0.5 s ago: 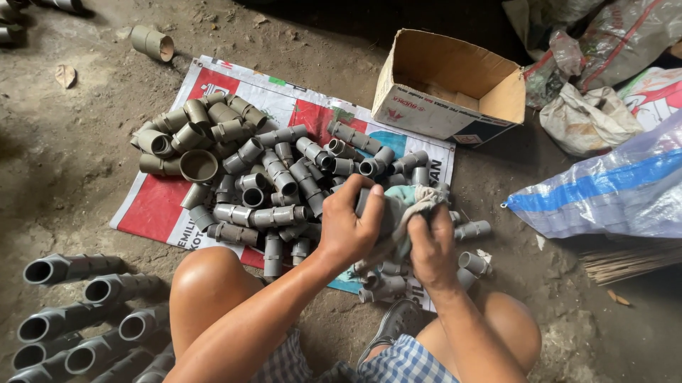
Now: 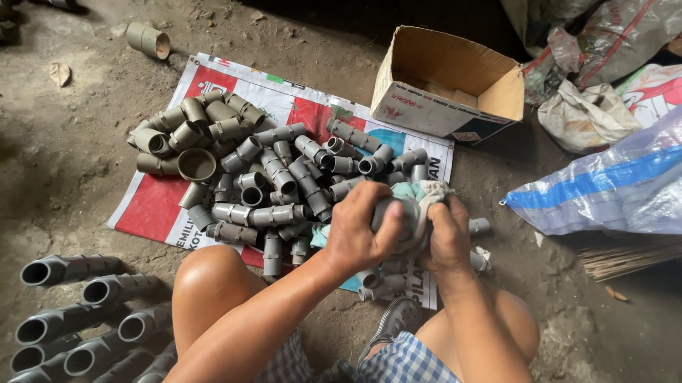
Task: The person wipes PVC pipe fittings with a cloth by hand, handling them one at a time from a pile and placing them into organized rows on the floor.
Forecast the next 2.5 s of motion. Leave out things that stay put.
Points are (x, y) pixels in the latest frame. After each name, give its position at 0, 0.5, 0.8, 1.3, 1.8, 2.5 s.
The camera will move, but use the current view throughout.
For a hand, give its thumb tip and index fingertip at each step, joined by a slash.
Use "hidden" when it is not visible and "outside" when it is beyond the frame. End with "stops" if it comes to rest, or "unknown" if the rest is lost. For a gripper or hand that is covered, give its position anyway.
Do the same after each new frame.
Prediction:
gray threaded PVC fitting: (392, 215) (375, 200) (387, 204) (387, 214) (394, 210) (395, 219)
teal and white cloth: (420, 209) (413, 207) (436, 210) (426, 214) (429, 210) (409, 242)
left hand: (400, 207)/(395, 196) (368, 173)/(372, 182) (378, 167)/(383, 185) (387, 184)/(386, 200) (385, 185)/(391, 190) (397, 237)/(398, 202)
right hand: (422, 208)/(422, 212) (383, 216)/(397, 202) (392, 229)/(414, 213) (381, 233)/(412, 226) (384, 229)/(426, 203) (410, 225)/(389, 206)

